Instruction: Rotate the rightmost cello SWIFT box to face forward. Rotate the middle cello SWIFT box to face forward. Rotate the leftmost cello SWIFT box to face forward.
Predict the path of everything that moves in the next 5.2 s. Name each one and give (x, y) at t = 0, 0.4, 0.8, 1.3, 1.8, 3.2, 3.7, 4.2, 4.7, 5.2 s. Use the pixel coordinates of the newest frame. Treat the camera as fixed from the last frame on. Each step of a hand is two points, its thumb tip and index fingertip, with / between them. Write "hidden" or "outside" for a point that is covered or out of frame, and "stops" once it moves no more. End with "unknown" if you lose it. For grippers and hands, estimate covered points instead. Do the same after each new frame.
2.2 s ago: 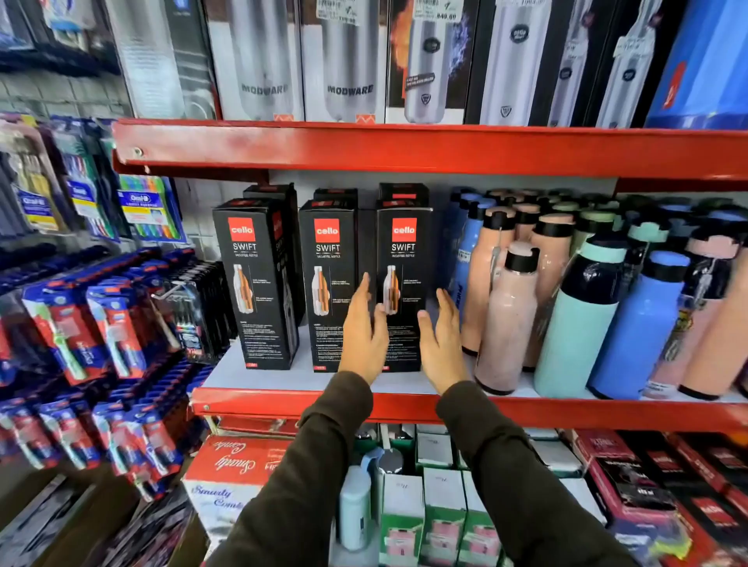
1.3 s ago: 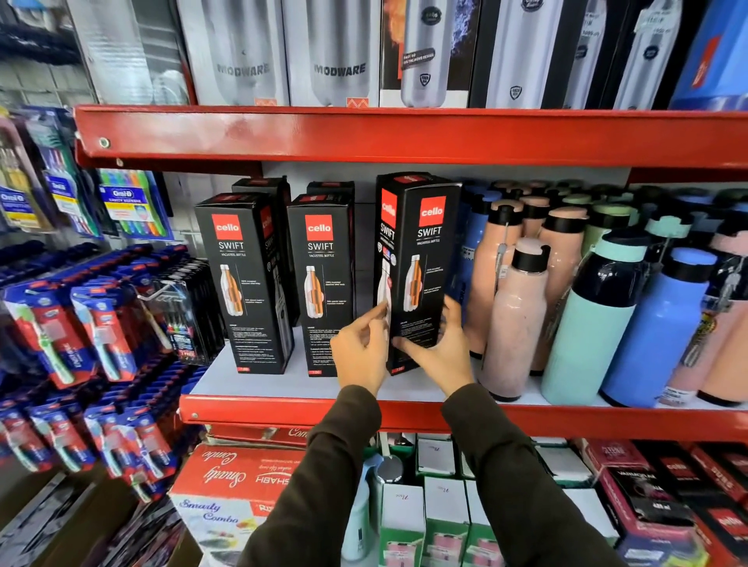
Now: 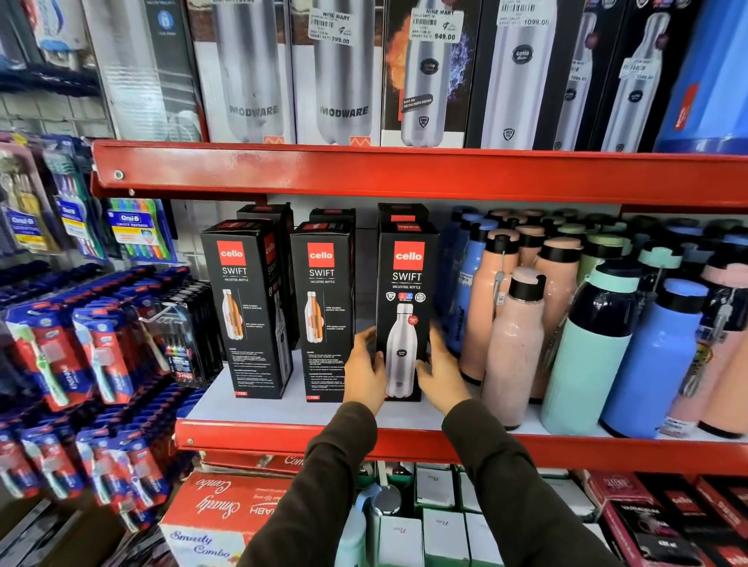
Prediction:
black cello SWIFT bottle box: (248, 312) (248, 312) (248, 312) (248, 312) (248, 312) (248, 312) (248, 312) (249, 312) (242, 305) (232, 305)
left hand: (379, 355)/(376, 330) (378, 357)/(374, 333) (347, 344)/(346, 315) (293, 341)/(298, 334) (265, 339)/(300, 340) (299, 361)/(296, 341) (241, 352)/(241, 327) (208, 337)/(234, 327) (164, 343)/(203, 339) (199, 339)/(207, 318)
right hand: (420, 366)/(426, 319) (421, 365)/(428, 322) (415, 351)/(419, 327) (344, 370)/(353, 339) (297, 371)/(348, 332) (336, 369)/(350, 333) (292, 353)/(292, 329) (260, 370)/(272, 337) (200, 374)/(258, 332) (215, 367)/(262, 314)

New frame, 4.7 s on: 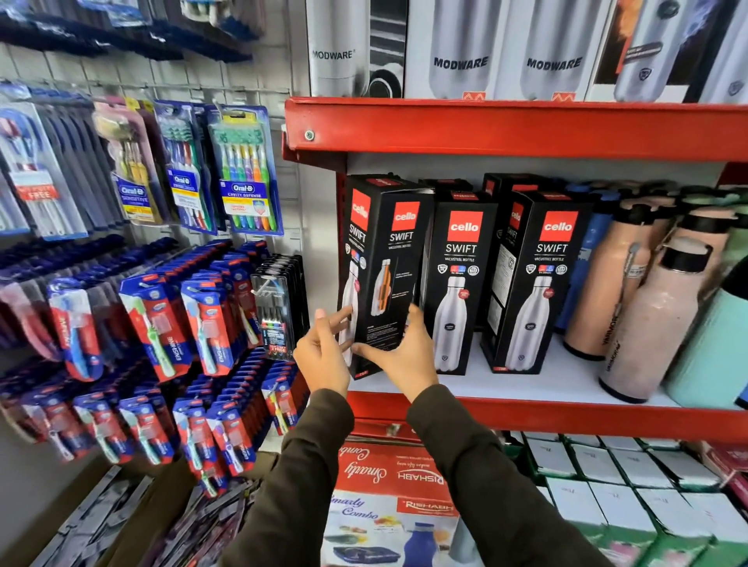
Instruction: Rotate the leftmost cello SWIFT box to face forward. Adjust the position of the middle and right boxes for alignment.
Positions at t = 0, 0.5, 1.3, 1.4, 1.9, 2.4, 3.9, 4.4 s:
black cello SWIFT bottle box: (457, 286) (457, 286) (457, 286) (457, 286) (457, 286) (457, 286) (463, 301) (466, 304)
black cello SWIFT bottle box: (385, 278) (369, 278) (370, 286) (371, 286) (370, 297) stops
left hand: (319, 314)/(348, 312) (339, 312)/(340, 291) (350, 318)/(349, 304) (349, 317)/(348, 305) (342, 330)/(347, 320) (341, 340)/(341, 323) (439, 343)/(430, 332) (442, 354)/(433, 339)
right hand: (352, 346)/(396, 306) (363, 340)/(399, 288) (385, 325)/(393, 300) (387, 321)/(393, 301) (389, 339)/(397, 319) (406, 343)/(411, 324) (491, 349)/(488, 333) (501, 353)/(499, 335)

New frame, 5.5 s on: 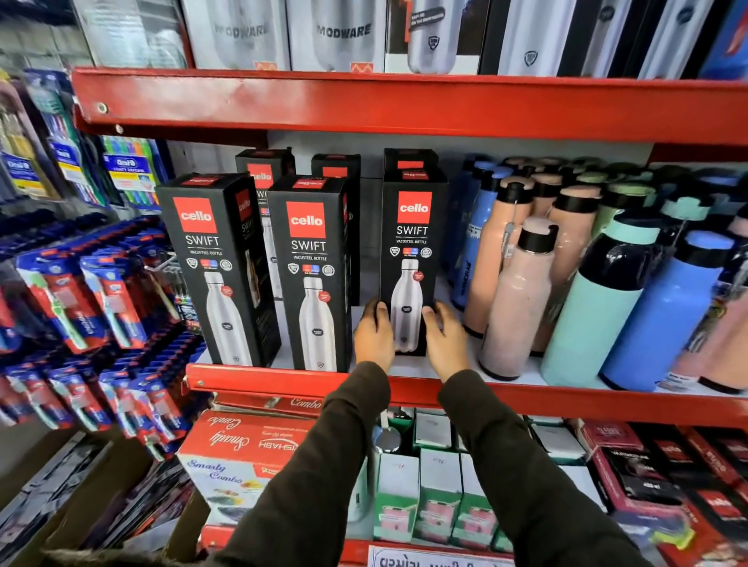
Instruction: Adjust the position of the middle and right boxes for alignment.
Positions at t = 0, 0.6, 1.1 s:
black cello SWIFT bottle box: (410, 267) (413, 285) (414, 284)
left hand: (380, 305)/(379, 297) (380, 335)/(384, 323) (384, 337)/(384, 323)
right hand: (428, 309)/(435, 300) (434, 339)/(432, 326) (429, 346)/(429, 331)

